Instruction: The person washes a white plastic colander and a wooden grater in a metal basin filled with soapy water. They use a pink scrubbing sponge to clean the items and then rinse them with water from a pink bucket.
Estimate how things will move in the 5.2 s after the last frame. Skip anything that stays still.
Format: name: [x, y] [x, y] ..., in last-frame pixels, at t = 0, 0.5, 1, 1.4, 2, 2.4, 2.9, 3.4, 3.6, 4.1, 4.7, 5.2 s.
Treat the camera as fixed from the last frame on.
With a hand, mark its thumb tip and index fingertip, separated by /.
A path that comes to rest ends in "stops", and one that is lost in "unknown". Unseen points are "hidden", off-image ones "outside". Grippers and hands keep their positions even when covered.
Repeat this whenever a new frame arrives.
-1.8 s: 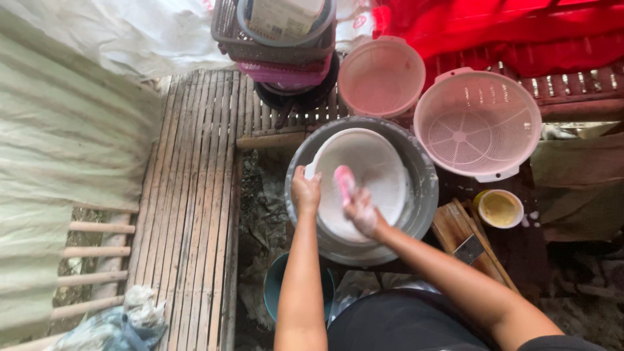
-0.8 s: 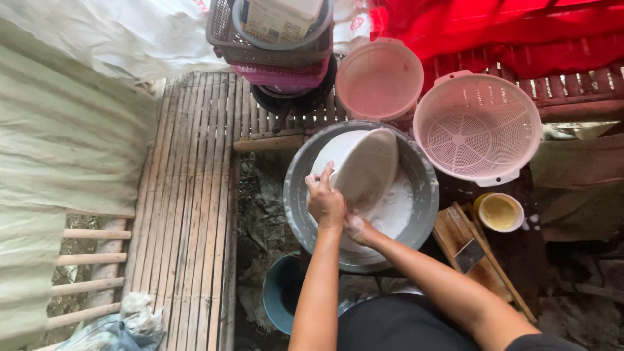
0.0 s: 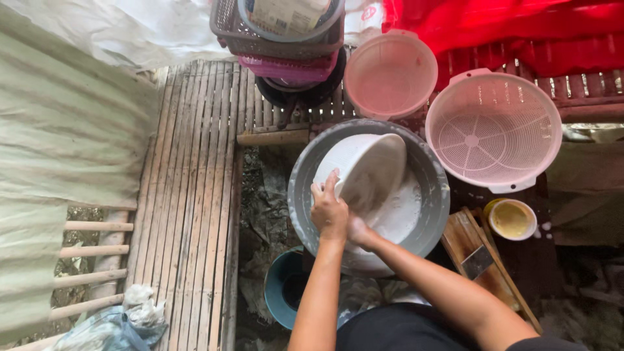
white plastic colander: [361, 175] [358, 177] [368, 190] [368, 187] [341, 158] [360, 175] [365, 179] [369, 180] [367, 180] [370, 180] [367, 180] [368, 186]
pink scrub brush: hidden [354, 188] [342, 192] [338, 190] [386, 196] [417, 262] stops
left hand: [336, 198]/[335, 170] [321, 201]/[311, 176] [330, 218]/[324, 206] [328, 215]/[321, 206] [309, 183]/[309, 166] [355, 216]/[366, 206] [300, 215]/[311, 203] [312, 205]/[322, 200] [310, 204]/[323, 199] [312, 206]/[325, 206] [309, 198]/[318, 200] [308, 200]/[321, 202]
right hand: [342, 221]/[337, 204] [356, 201]/[357, 183] [352, 200]/[357, 193] [352, 209]/[344, 197] [387, 203]/[398, 184] [441, 166]/[404, 164] [447, 178]/[428, 173] [436, 181]/[417, 178] [435, 180]/[417, 179] [435, 180]/[417, 182] [432, 175]/[417, 179] [436, 178]/[419, 181]

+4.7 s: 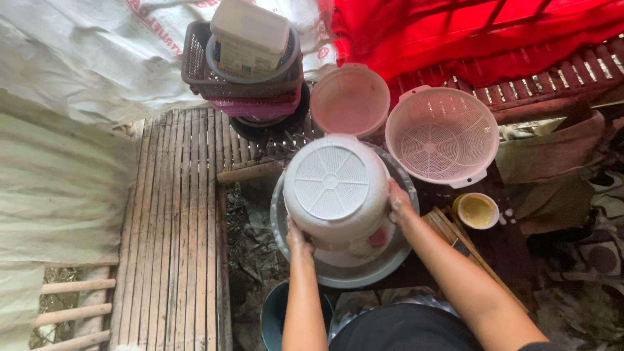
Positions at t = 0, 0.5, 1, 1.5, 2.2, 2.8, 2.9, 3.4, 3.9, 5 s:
white plastic colander: [336, 191] [339, 197] [327, 170] [328, 161] [335, 167] [305, 143] [306, 142] [304, 145] [325, 149] [340, 96]
left hand: [285, 216]/[295, 219] [285, 218]/[299, 219] [273, 209]/[286, 198] [318, 220]/[323, 221] [305, 219]/[298, 209] [299, 205]/[302, 199] [300, 204]/[304, 198] [290, 209]/[283, 199] [282, 201]/[271, 187] [322, 203]/[319, 194]
right hand: [392, 178]/[381, 184] [396, 179]/[383, 186] [359, 204]/[358, 200] [342, 222]/[331, 214] [364, 193]/[353, 174] [327, 219]/[327, 210] [321, 217]/[321, 209] [360, 164]/[353, 155] [350, 196]/[342, 186] [359, 137]/[355, 130]

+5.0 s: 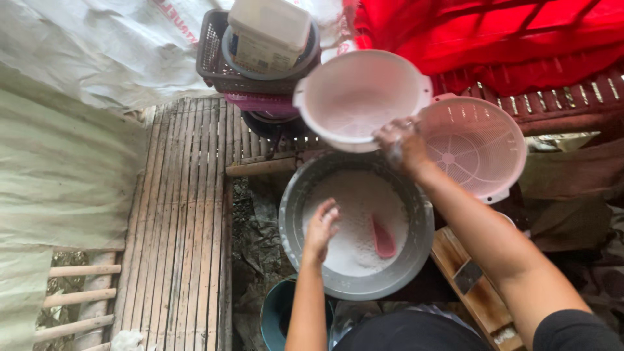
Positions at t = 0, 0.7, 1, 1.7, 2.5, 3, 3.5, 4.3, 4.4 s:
wooden grater: [468, 275] [468, 275] [468, 275] [466, 272] [486, 264] [308, 212] [301, 215] [334, 208] [335, 208]
left hand: [335, 211]/[332, 201] [341, 228]/[342, 223] [348, 224]/[353, 221] [394, 233]/[397, 232] [367, 210]/[380, 212] [283, 228]/[280, 215] [268, 227]/[279, 222] [319, 229]/[314, 208] [320, 230]/[315, 207]
right hand: [380, 145]/[376, 138] [370, 127]/[366, 117] [372, 131]/[367, 125] [456, 237]/[460, 226] [442, 260]/[459, 199] [345, 208]/[350, 180] [354, 241]/[358, 241] [320, 213]/[322, 195] [315, 216]/[318, 195]

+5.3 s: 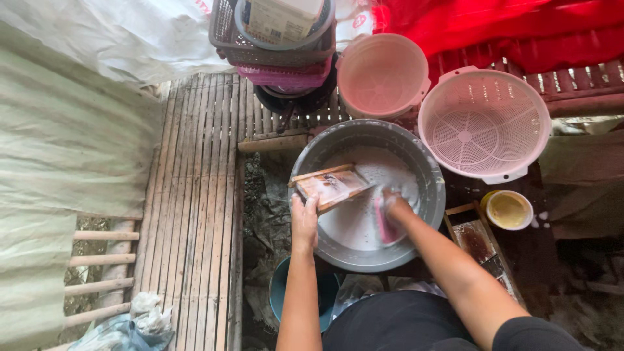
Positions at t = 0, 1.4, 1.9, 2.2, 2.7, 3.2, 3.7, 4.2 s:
pink scrub brush: [385, 222] [388, 192] [329, 180] [318, 182] [315, 175] [325, 159] [343, 142] [327, 160]
wooden grater: [331, 186] [333, 180] [342, 182] [344, 179] [344, 179] [339, 177] [340, 171] [318, 155]
left hand: [316, 195]/[313, 183] [310, 193]/[306, 182] [304, 191]/[315, 181] [327, 211]/[317, 180] [325, 212]/[315, 183] [330, 194]/[321, 175] [340, 166]/[338, 158] [314, 158]/[314, 153]
right hand: [384, 183]/[389, 173] [381, 189]/[381, 180] [330, 190]/[338, 176] [321, 197]/[320, 184] [319, 191]/[317, 181] [326, 176]/[321, 158] [344, 168]/[336, 146] [329, 181]/[333, 164]

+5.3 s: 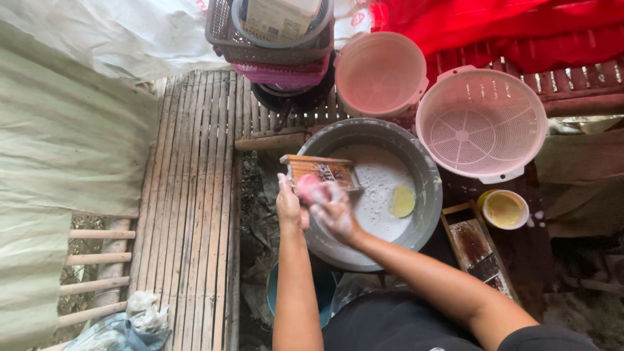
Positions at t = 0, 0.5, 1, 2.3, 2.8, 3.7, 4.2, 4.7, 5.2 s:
pink scrub brush: [311, 189] [324, 159] [371, 195] [320, 172] [327, 153] [345, 185] [316, 172] [328, 170] [357, 173]
wooden grater: [323, 174] [310, 168] [326, 172] [331, 149] [324, 176] [316, 178] [313, 176] [311, 178] [312, 182]
left hand: [278, 174]/[301, 166] [325, 185]/[314, 164] [324, 181]/[316, 166] [318, 165]/[322, 162] [331, 180]/[320, 161] [305, 183]/[300, 178] [302, 185]/[299, 180] [300, 188]/[300, 185] [294, 198]/[289, 193]
right hand: [316, 208]/[311, 193] [328, 162]/[324, 149] [374, 213]/[371, 192] [323, 192]/[320, 170] [329, 173]/[325, 148] [338, 195]/[334, 179] [323, 195]/[319, 179] [325, 185]/[327, 175] [355, 179]/[360, 170]

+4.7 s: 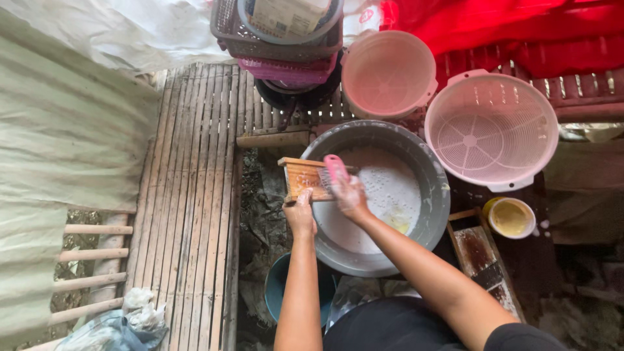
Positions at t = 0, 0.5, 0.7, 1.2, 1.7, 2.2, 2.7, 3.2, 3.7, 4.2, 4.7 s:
pink scrub brush: [336, 171] [366, 174] [324, 192] [326, 210] [326, 204] [352, 192] [341, 196] [331, 197] [301, 216] [328, 177] [346, 169]
left hand: [308, 190]/[308, 187] [301, 199]/[296, 194] [300, 203]/[295, 197] [299, 205]/[297, 199] [297, 205]/[297, 199] [298, 205]/[298, 199] [300, 206]/[299, 200] [286, 209]/[296, 201] [285, 207]/[295, 198] [297, 209]/[298, 196] [304, 211]/[298, 197]
right hand: [333, 186]/[334, 175] [363, 180]/[369, 171] [324, 211]/[327, 195] [332, 224]/[335, 204] [330, 216]/[336, 207] [347, 207]/[348, 195] [337, 214]/[340, 204] [328, 214]/[334, 193] [308, 232]/[300, 211] [330, 192]/[336, 176] [343, 179]/[358, 174]

